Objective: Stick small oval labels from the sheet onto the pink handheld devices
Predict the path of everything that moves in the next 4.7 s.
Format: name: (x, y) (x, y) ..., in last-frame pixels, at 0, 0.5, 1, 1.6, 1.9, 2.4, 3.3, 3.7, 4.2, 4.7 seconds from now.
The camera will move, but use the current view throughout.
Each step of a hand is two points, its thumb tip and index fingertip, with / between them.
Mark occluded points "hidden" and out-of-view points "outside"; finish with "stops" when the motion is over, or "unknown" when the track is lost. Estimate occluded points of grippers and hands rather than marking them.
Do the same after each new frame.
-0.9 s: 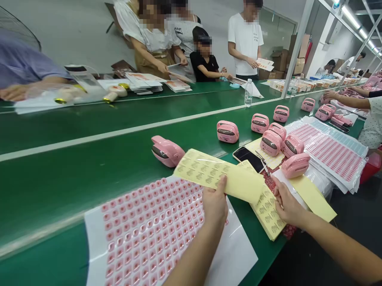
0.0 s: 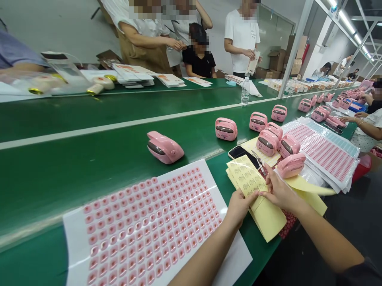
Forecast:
yellow sticker sheet: (255, 196) (255, 198) (257, 199) (254, 197) (252, 196) (257, 197) (243, 228) stops
stack of yellow sticker sheets: (254, 202) (254, 202) (256, 202) (252, 200) (251, 200) (255, 199) (242, 234) stops
white sheet of pink oval labels: (155, 229) (155, 229) (155, 229) (155, 229) (155, 229) (155, 229) (171, 267) (161, 261) (171, 254) (175, 257)
left hand: (261, 190)/(259, 186) (253, 196)/(247, 199) (237, 172)/(232, 164) (234, 176)/(228, 166) (233, 177)/(227, 167) (233, 171)/(226, 161) (135, 283)/(140, 265) outside unknown
right hand: (260, 191)/(263, 162) (268, 197)/(267, 174) (268, 226)/(278, 194) (258, 244)/(274, 199) (257, 247)/(281, 198) (280, 225)/(279, 196) unknown

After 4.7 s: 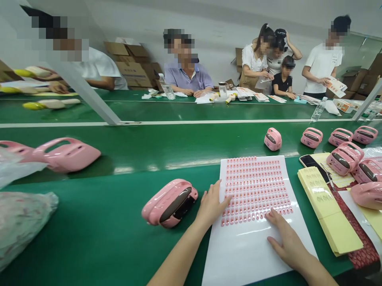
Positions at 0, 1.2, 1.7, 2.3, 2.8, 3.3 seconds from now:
white sheet of pink oval labels: (258, 211) (261, 232) (250, 244) (257, 249) (252, 245) (254, 246)
left hand: (227, 193)/(221, 181) outside/(263, 281) outside outside outside/(268, 281) outside/(247, 278)
right hand: (271, 238)/(267, 211) outside/(274, 285) outside/(285, 256) outside/(292, 272) outside/(291, 263) outside/(281, 271)

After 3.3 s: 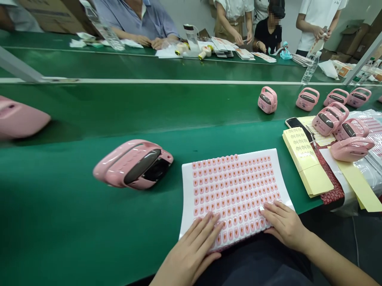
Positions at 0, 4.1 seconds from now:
white sheet of pink oval labels: (234, 199) (236, 189)
left hand: (220, 245)/(227, 222) (235, 197)/(242, 182)
right hand: (265, 228)/(259, 214) (255, 178)/(252, 157)

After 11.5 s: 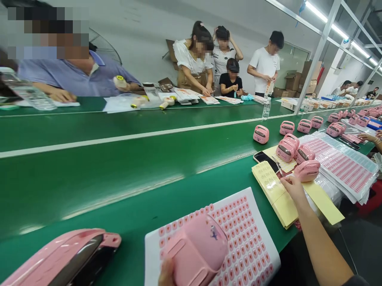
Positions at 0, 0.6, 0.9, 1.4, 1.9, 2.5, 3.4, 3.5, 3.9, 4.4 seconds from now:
pink handheld device: (196, 251) (218, 233) (217, 233) (216, 233) (214, 233) (206, 236) (162, 270) (158, 272) (162, 271) (168, 268)
left hand: (179, 241)/(190, 227) (202, 228)/(197, 212) (201, 229)/(196, 213) (200, 229)/(194, 214) (197, 229)/(191, 214) (182, 235)/(195, 217) outside/(140, 260) outside/(142, 260) outside/(153, 255) outside/(158, 245)
right hand: (278, 177)/(280, 182) (222, 227)/(228, 229) (223, 227)/(228, 228) (222, 225)/(228, 227) (222, 224)/(226, 226) (228, 239)/(229, 208) (215, 209)/(206, 199) (208, 217)/(210, 200) (187, 246)/(206, 216) (196, 241)/(204, 215)

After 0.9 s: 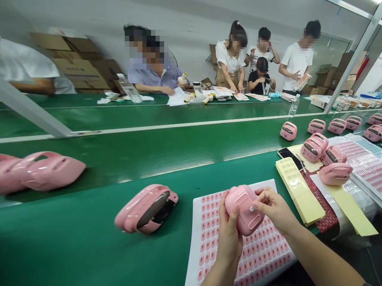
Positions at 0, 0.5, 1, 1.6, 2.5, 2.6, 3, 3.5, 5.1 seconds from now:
pink handheld device: (244, 210) (243, 209) (242, 209) (235, 210) (205, 224) (204, 224) (208, 223) (210, 223) (228, 238)
left hand: (233, 201)/(228, 190) (233, 201)/(226, 191) (231, 201)/(224, 190) (219, 203)/(227, 193) (185, 233)/(190, 214) (183, 234)/(192, 214) (187, 234)/(200, 212) (190, 234)/(201, 207) (221, 266)/(211, 226)
right hand: (250, 205)/(254, 207) (249, 204)/(254, 206) (249, 203)/(252, 205) (253, 216)/(255, 191) (241, 191)/(235, 181) (237, 195)/(239, 182) (222, 212)/(236, 193) (228, 211)/(235, 192) (230, 227)/(225, 198)

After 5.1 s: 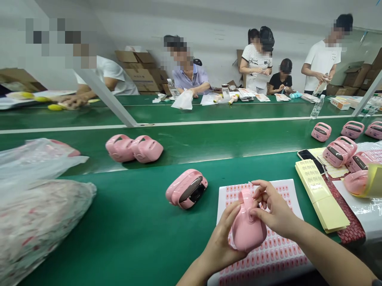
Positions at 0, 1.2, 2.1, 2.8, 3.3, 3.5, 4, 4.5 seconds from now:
pink handheld device: (248, 224) (262, 139) (269, 140) stops
pink handheld device: (147, 149) (147, 149) (133, 126) (242, 178) (245, 199) (246, 207) (247, 206) (257, 198)
right hand: (252, 213)/(249, 186) (263, 141)/(270, 131) (253, 164)/(267, 146) (261, 185)/(274, 158) (289, 190)/(289, 172) (319, 177)/(318, 181) (319, 179)/(321, 183) (283, 187)/(284, 192)

